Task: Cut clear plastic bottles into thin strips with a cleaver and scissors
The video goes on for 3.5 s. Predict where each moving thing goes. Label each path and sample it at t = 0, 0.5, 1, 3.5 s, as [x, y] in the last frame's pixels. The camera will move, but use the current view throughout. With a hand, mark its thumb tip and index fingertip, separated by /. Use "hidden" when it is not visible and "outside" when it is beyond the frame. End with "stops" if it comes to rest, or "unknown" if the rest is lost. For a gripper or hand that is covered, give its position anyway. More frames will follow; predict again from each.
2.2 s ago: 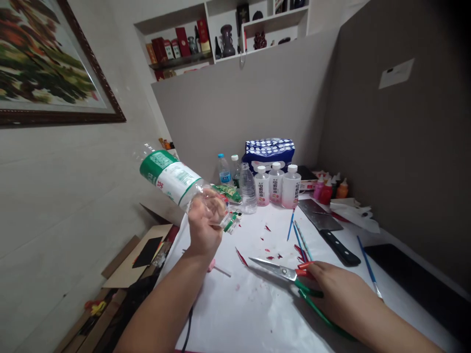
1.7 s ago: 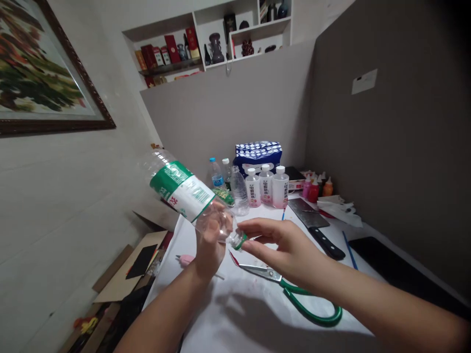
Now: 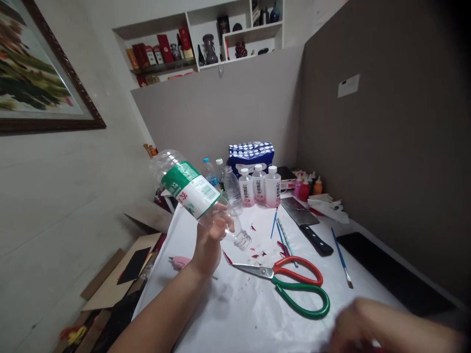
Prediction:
clear plastic bottle: [199, 197] [212, 210] [234, 236] [211, 196]
red and green scissors: [276, 276] [276, 276] [276, 276] [270, 287]
green and white bottle label: [191, 189] [206, 209] [228, 243] [205, 216]
left hand: [222, 217]/[226, 210] [243, 234]/[239, 215] [230, 248]/[234, 245] [210, 222]/[212, 204]

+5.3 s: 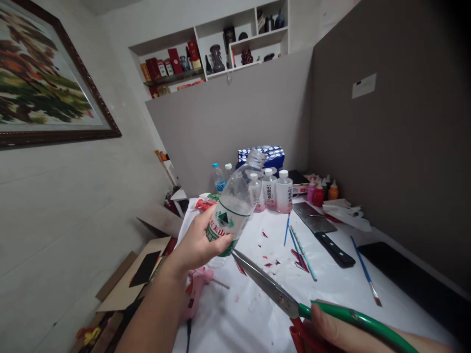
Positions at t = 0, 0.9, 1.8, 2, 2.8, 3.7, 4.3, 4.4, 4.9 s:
clear plastic bottle: [232, 208] [219, 208] [252, 227] [250, 223] [251, 224] [264, 220] [256, 226] [254, 228] [264, 217]
red and green scissors: hidden [293, 259] [311, 255] stops
green and white bottle label: [224, 227] [220, 213] [253, 233] [252, 230] [254, 231] [265, 225] [262, 234] [260, 236] [263, 221]
left hand: [234, 235]/[235, 211] [214, 211]/[225, 206] [258, 229]/[255, 223] [254, 226]/[257, 222] [259, 227]/[254, 219] [266, 234]/[253, 212] [266, 253]/[262, 270] [264, 257]/[258, 273] [226, 232]/[220, 238]

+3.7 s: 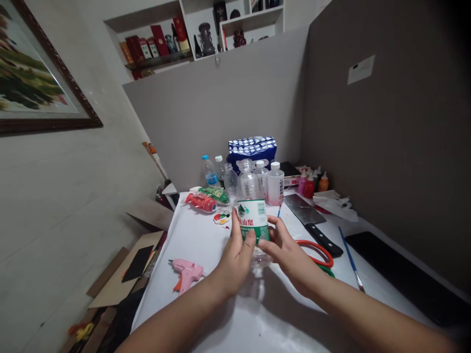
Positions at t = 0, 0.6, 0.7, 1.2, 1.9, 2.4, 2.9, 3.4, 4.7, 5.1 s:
clear plastic bottle: [252, 216] [245, 222] [242, 224] [251, 214] [240, 214] [253, 221] [255, 219] [255, 212] [247, 201] [253, 256]
green and white bottle label: [253, 222] [251, 230] [248, 232] [251, 218] [243, 222] [254, 227] [253, 215] [256, 213] [283, 208] [304, 198]
left hand: [254, 231]/[241, 207] [254, 249]/[250, 267] [252, 254]/[245, 271] [213, 229]/[206, 237] [246, 250]/[237, 247] [247, 245]/[235, 266] [233, 227]/[221, 245] [229, 231]/[224, 229] [226, 236]/[227, 212] [203, 265]/[221, 240]
right hand: [258, 237]/[261, 220] [258, 253]/[254, 216] [255, 260]/[252, 220] [285, 232]/[258, 227] [259, 242]/[261, 209] [250, 265]/[250, 227] [278, 244]/[252, 233] [269, 237]/[252, 221] [296, 226]/[291, 225] [324, 201]/[323, 198]

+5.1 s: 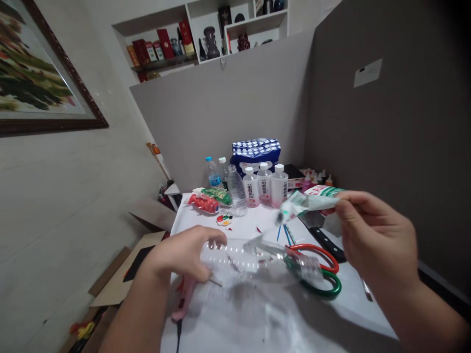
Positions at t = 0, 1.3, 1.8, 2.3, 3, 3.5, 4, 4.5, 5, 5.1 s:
clear plastic bottle: [258, 259] [216, 191] [238, 258] [273, 328] [243, 311] [242, 306] [236, 313] [238, 311] [248, 297] [251, 297]
red and green scissors: [288, 255] [288, 255] [288, 255] [288, 255] [288, 255] [288, 256] [256, 237] [259, 234] stops
left hand: [207, 267]/[225, 242] [211, 218]/[202, 201] [217, 271]/[221, 243] outside/[238, 292] [263, 322]/[253, 284] [255, 309]/[251, 275] [255, 309]/[241, 292] [255, 314]/[244, 290] [261, 319]/[259, 271] [267, 321]/[263, 270]

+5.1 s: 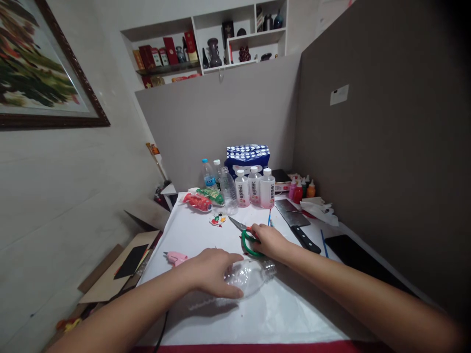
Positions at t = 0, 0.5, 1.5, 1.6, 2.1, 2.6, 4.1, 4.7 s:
red and green scissors: [247, 231] [250, 230] [262, 226] stops
black-handled cleaver: [295, 224] [295, 224] [295, 224] [295, 224] [292, 217] [295, 214] [297, 217] [294, 215]
left hand: [242, 298]/[244, 260] [245, 300]/[254, 254] [233, 294]/[243, 260] [232, 295]/[244, 261] [251, 293]/[258, 260] [250, 283]/[245, 264] stops

